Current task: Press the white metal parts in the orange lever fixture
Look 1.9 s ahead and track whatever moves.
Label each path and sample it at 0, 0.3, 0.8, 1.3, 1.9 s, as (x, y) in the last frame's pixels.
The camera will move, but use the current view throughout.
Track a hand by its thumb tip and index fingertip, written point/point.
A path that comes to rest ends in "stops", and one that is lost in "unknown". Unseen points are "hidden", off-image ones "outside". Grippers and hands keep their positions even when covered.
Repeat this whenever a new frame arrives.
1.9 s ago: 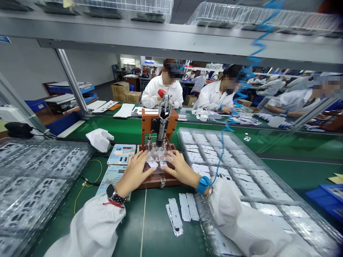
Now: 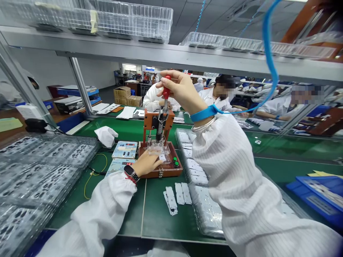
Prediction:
red-handled press lever: (167, 87) (165, 87) (166, 130) stops
left hand: (163, 160)/(164, 154) (164, 165)/(164, 155) (128, 174)/(130, 156) (129, 179)/(131, 152) (120, 182)/(126, 154)
right hand: (159, 77)/(159, 75) (158, 77)/(158, 75) (165, 132)/(158, 136) stops

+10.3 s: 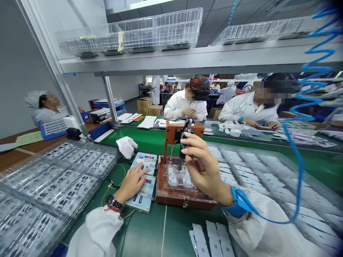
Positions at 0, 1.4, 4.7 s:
red-handled press lever: (191, 153) (186, 106) (186, 106)
left hand: (143, 175)/(148, 168) (136, 169)/(140, 166) (140, 184)/(146, 185)
right hand: (188, 158)/(181, 154) (205, 126)/(203, 127) (267, 178)/(270, 177)

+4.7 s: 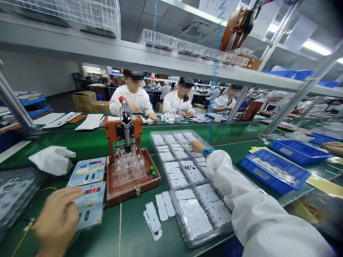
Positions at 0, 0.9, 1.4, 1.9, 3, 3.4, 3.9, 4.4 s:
red-handled press lever: (122, 100) (122, 100) (122, 100) (122, 100) (122, 100) (122, 100) (123, 101) (124, 89)
white metal plate: (153, 217) (148, 211) (143, 202) hidden (136, 170) stops
white metal plate: (151, 226) (151, 226) (151, 226) (155, 229) (145, 229) (122, 191) (124, 173) (123, 173)
left hand: (78, 201)/(87, 197) (150, 228)/(137, 193) (148, 224)/(131, 188) (165, 248)/(162, 217) (147, 241)/(151, 231) (123, 215)/(127, 193) (122, 179)/(129, 169) (121, 177)/(125, 165)
right hand: (187, 148)/(188, 147) (148, 233)/(133, 209) (148, 219)/(134, 192) unknown

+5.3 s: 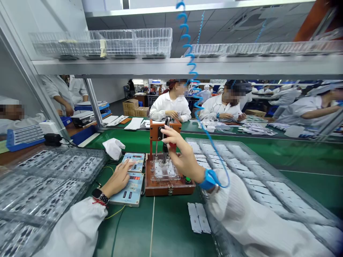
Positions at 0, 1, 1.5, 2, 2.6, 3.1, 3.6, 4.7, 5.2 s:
left hand: (127, 174)/(135, 163) (125, 169)/(128, 163) (124, 169)/(126, 166) (124, 169)/(127, 167) stops
right hand: (171, 147)/(162, 142) (202, 174)/(196, 173) (203, 242)/(184, 204) (199, 236)/(183, 206) (203, 230)/(183, 206) (201, 229)/(182, 205) (189, 164)/(187, 141) (170, 146)/(165, 136) (169, 147)/(165, 136)

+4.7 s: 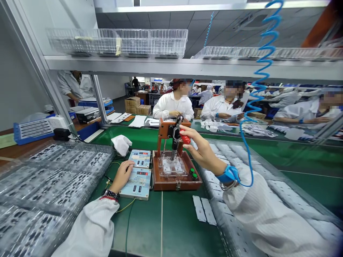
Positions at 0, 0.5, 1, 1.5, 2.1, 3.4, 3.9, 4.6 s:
red-handled press lever: (185, 138) (185, 138) (182, 99) (177, 106) stops
white metal plate: (178, 166) (178, 166) (178, 166) (178, 166) (178, 167) (236, 159) hidden hidden
white metal plate: (199, 208) (199, 208) (199, 208) (199, 208) (199, 208) (199, 208) (200, 210) (180, 168)
left hand: (132, 165)/(135, 164) (132, 165)/(135, 165) (132, 165)/(135, 164) (132, 166)/(135, 165) (132, 166)/(134, 164) (141, 169)/(141, 167) (205, 224)/(205, 204) (183, 170)/(184, 164)
right hand: (184, 144)/(179, 134) (183, 144)/(179, 134) (178, 93)/(179, 102) (188, 163)/(183, 163) (175, 173)/(173, 167) (232, 159)/(234, 159) (213, 166)/(208, 164) (200, 167)/(195, 168)

